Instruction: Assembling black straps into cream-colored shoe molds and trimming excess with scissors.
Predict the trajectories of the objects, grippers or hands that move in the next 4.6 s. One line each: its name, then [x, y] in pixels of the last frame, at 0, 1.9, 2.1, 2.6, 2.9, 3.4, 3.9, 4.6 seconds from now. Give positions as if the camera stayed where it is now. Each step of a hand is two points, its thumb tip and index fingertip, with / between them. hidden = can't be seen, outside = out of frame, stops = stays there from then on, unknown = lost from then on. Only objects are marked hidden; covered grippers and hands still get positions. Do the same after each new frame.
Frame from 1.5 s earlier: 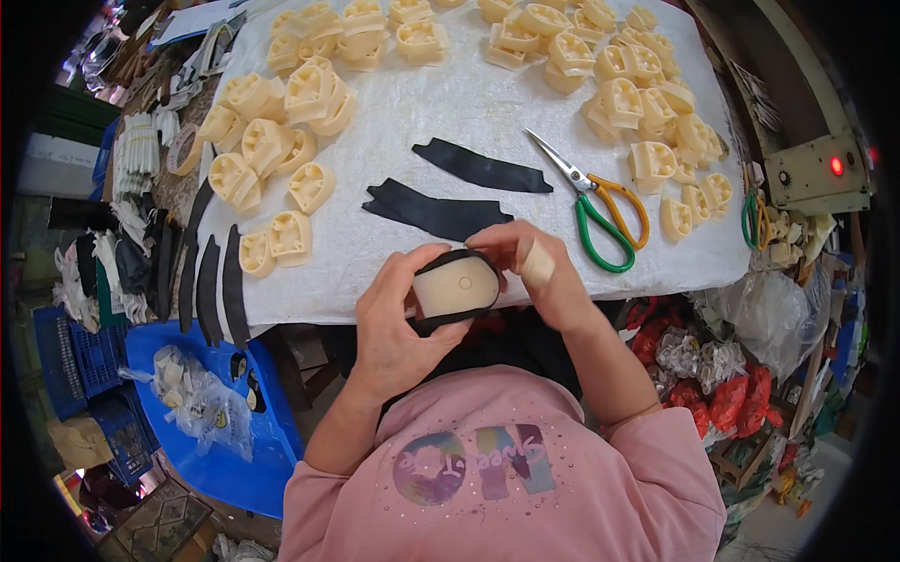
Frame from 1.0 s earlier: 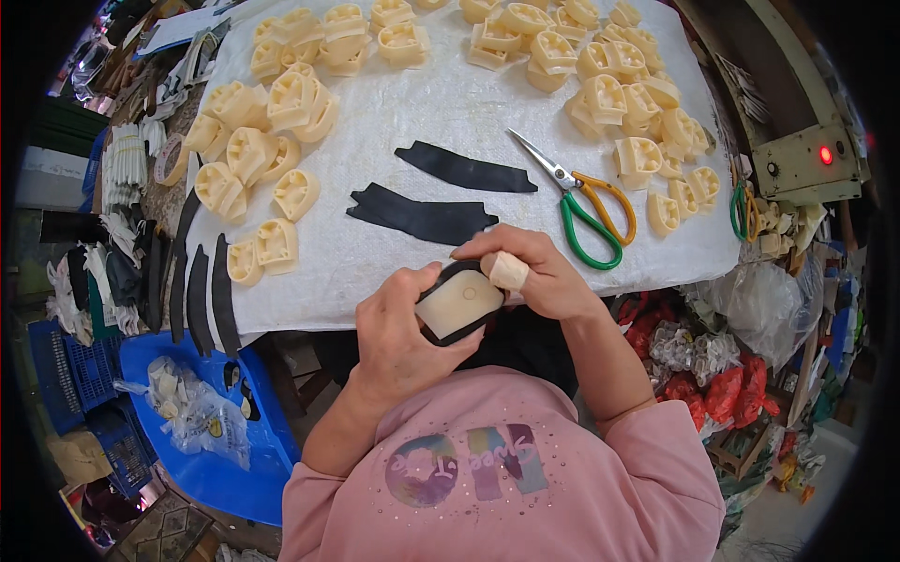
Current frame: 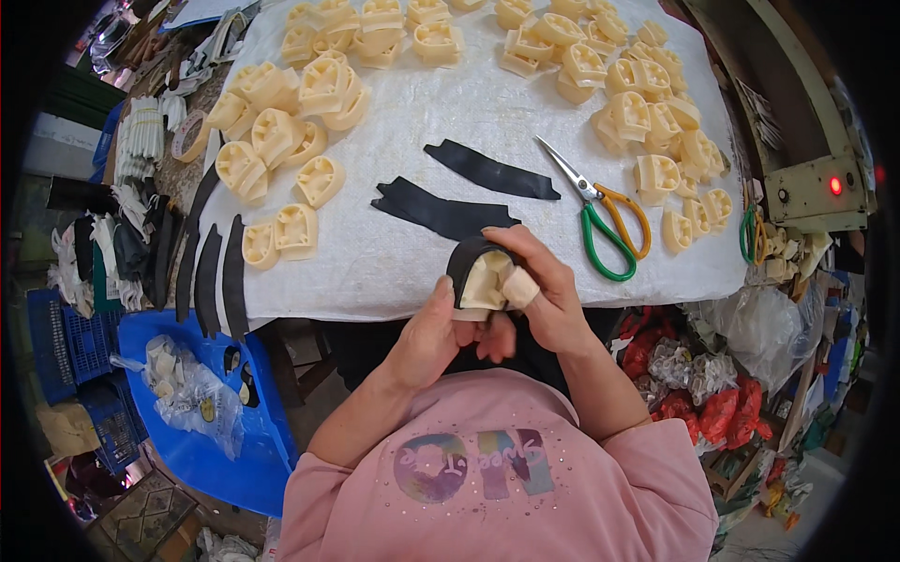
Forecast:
cream heel mold wrapped in black strap: [482, 278] [477, 304] [474, 301] [465, 310] [440, 298] [461, 304] [429, 280] [420, 282]
scissors with green and yellow handles: [589, 192] [589, 192] [589, 192] [589, 192] [589, 192] [589, 192] [589, 192] [632, 198]
left hand: [447, 274]/[508, 297] [461, 317]/[461, 316] [455, 312]/[450, 293] [429, 305]/[438, 302] [402, 314]/[424, 307] [451, 320]/[460, 322] [428, 302]/[435, 296] [415, 313]/[417, 294]
right hand: [505, 281]/[482, 237] [492, 318]/[474, 274] [495, 309]/[476, 251] [503, 308]/[473, 267] [553, 271]/[538, 223] [492, 316]/[457, 276] [524, 278]/[517, 233] [602, 248]/[611, 171]

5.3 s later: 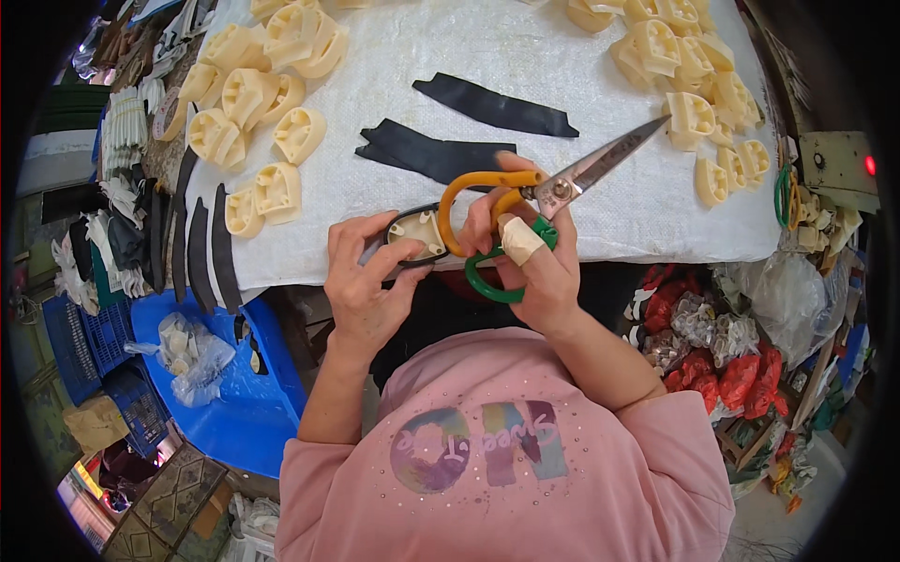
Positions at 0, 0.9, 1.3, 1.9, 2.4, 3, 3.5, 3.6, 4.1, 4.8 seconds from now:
cream heel mold wrapped in black strap: [415, 236] [221, 337] [247, 335] [235, 325] stops
scissors with green and yellow handles: [548, 197] [649, 127] [630, 127] stops
black strap: [429, 159] [429, 159] [429, 159] [463, 129] [417, 153] [280, 248] [283, 243] [290, 240] [311, 238] [358, 222]
cream heel mold: [298, 133] [298, 133] [298, 133] [298, 133] [298, 133] [301, 138] [349, 89] [347, 88] [342, 89] [397, 261]
left hand: [416, 269]/[413, 247] [240, 335]/[231, 343] [253, 347]/[237, 330] [312, 267]/[315, 245] [448, 254]/[437, 176] [232, 275]/[248, 224] [255, 263]/[269, 223] [261, 262]/[276, 222] [284, 260]/[304, 221] [324, 243]/[357, 198]
right hand: [525, 207]/[501, 149] [667, 182]/[670, 138] [535, 178]/[530, 150] [499, 161]/[495, 151] [465, 196]/[472, 177] [339, 143]/[288, 132] [389, 91]/[345, 62] [388, 90]/[351, 61] [366, 105]/[369, 53] [433, 252]/[395, 229]

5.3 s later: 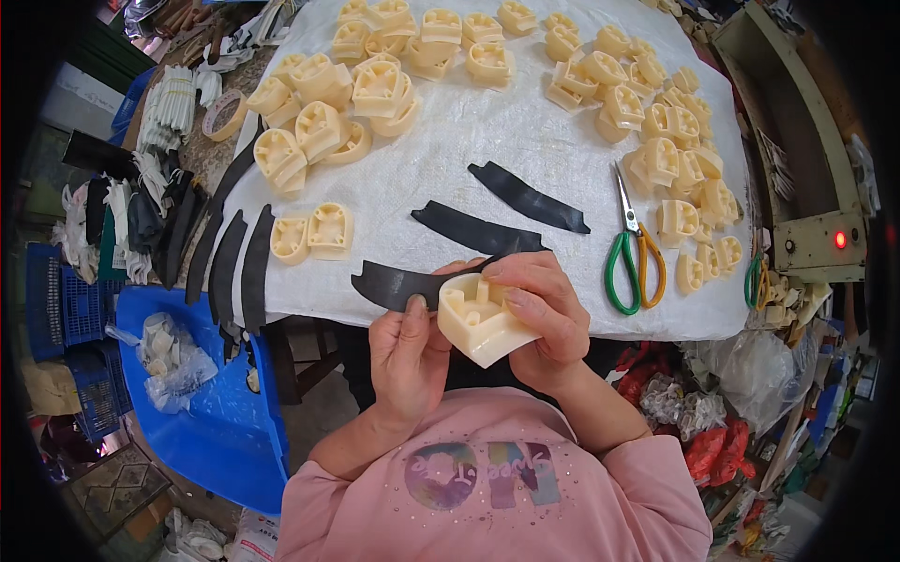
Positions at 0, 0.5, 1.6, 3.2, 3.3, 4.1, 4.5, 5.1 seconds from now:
black strap: [436, 287] [442, 281] [486, 265] [470, 303] [470, 303] [469, 318] [479, 300] [485, 289]
cream heel mold: [482, 316] [486, 303] [491, 286] [483, 315] [483, 315] [496, 330] [503, 321] [472, 321]
left hand: [409, 300]/[456, 272] [396, 302]/[428, 267] [456, 311]/[461, 272] [446, 320]/[450, 316] [446, 320]/[450, 317] [486, 323]/[469, 326] [483, 347]/[477, 335] [456, 335]/[455, 341]
right hand: [499, 306]/[503, 297] [499, 302]/[506, 281] [509, 315]/[494, 293] [503, 334]/[488, 313] [503, 334]/[489, 314] [502, 342]/[487, 325] [513, 334]/[504, 320] [525, 352]/[545, 317]

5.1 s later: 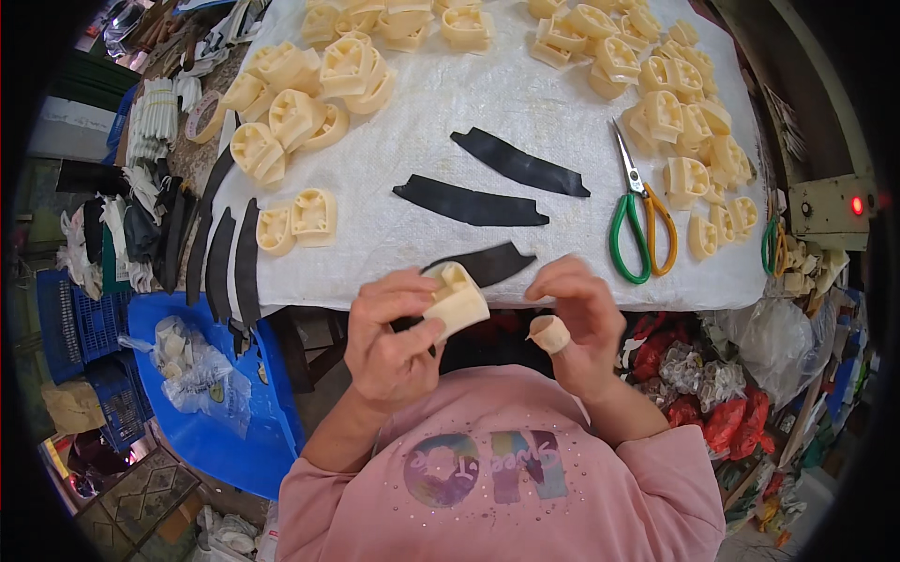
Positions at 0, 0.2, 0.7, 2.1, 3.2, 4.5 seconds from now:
black strap: [471, 264] [496, 293] [475, 277] [506, 271] [489, 269] [464, 263]
cream heel mold: [454, 301] [481, 325] [491, 305] [494, 293] [493, 305] [484, 295]
left hand: [445, 315]/[438, 323] [465, 340]/[464, 350] [486, 334]/[490, 339] [491, 308]/[473, 299] [473, 293]/[495, 231] [462, 282]/[461, 230]
right hand: [519, 330]/[538, 290] [536, 301]/[524, 284] [539, 295]/[510, 283] [508, 299]/[507, 278] [495, 336]/[500, 261] [505, 301]/[480, 250]

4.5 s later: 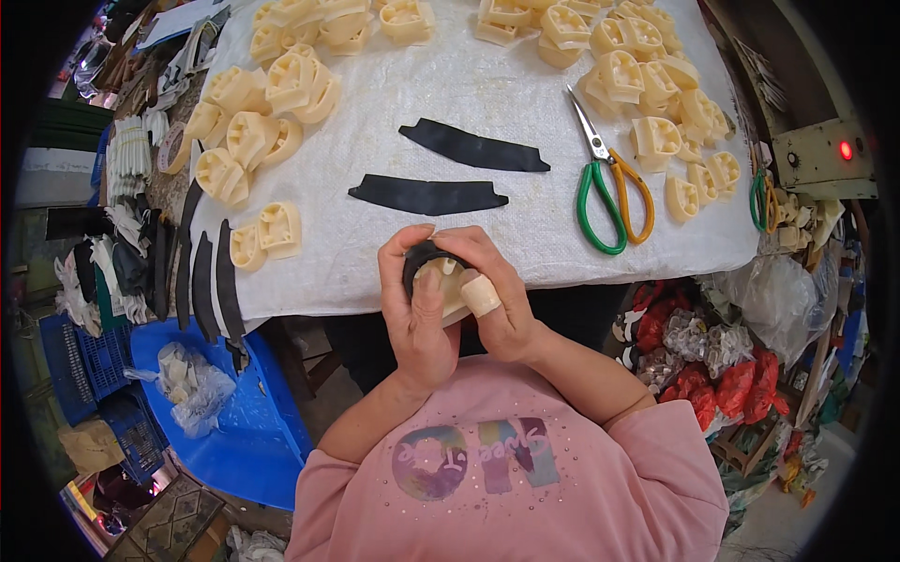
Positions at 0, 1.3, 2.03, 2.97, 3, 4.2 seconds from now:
black strap: [420, 256] [475, 252] [456, 242] [455, 274] [454, 275] [377, 295]
cream heel mold: [444, 285] [460, 290] [428, 262] [476, 295] [475, 296] [357, 303]
left hand: [418, 275]/[417, 223] [477, 301]/[436, 257] [464, 277]/[424, 251] [456, 302]/[455, 303] [455, 301]/[454, 303] [342, 302]/[343, 284]
right hand: [465, 289]/[435, 240] [487, 254]/[474, 257] [464, 270]/[455, 202] [476, 254]/[458, 263] [474, 254]/[458, 265] [458, 264]/[451, 238]

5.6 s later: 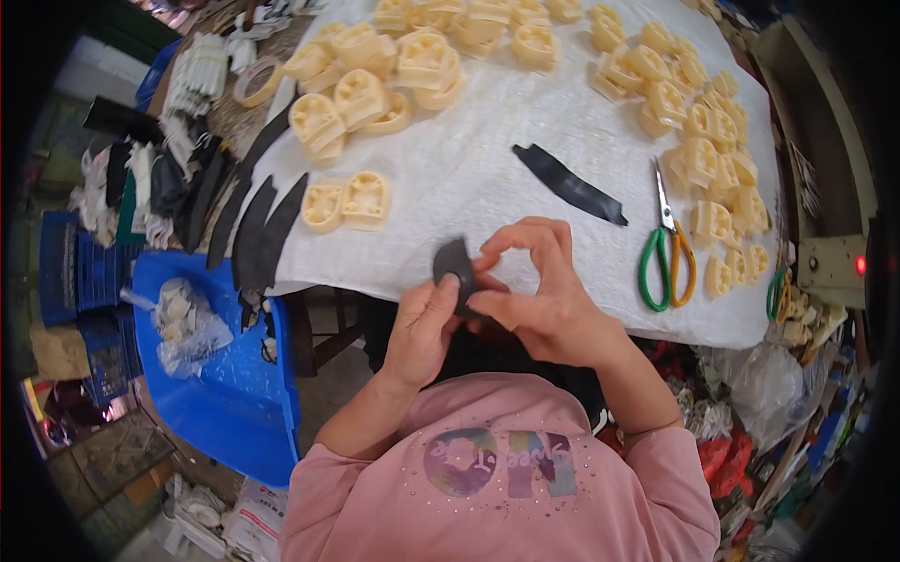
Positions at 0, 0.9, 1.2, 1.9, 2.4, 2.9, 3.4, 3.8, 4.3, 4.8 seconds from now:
black strap: [454, 273] [326, 232] [437, 242] [476, 267] [481, 273] [491, 263] [523, 260] [526, 248] [507, 278] [515, 280]
cream heel mold: [366, 200] [499, 189] [546, 240] [546, 306] [545, 301] [540, 287] [533, 276] [535, 268] [525, 302] [541, 290]
left hand: [439, 269]/[490, 263] [269, 247]/[303, 199] [413, 243]/[430, 205] [483, 261]/[526, 240] [487, 268]/[529, 241] [456, 262]/[484, 236] [497, 270]/[514, 257] [505, 291]/[507, 244] [516, 294]/[538, 278] [514, 307]/[513, 292]
right hand: [502, 303]/[485, 299] [524, 212]/[505, 164] [570, 260]/[545, 226] [554, 297]/[575, 290] [551, 295]/[576, 280] [543, 299]/[552, 278] [556, 303]/[546, 286] [551, 294]/[544, 274] [538, 323]/[532, 312] [546, 308]/[545, 283]

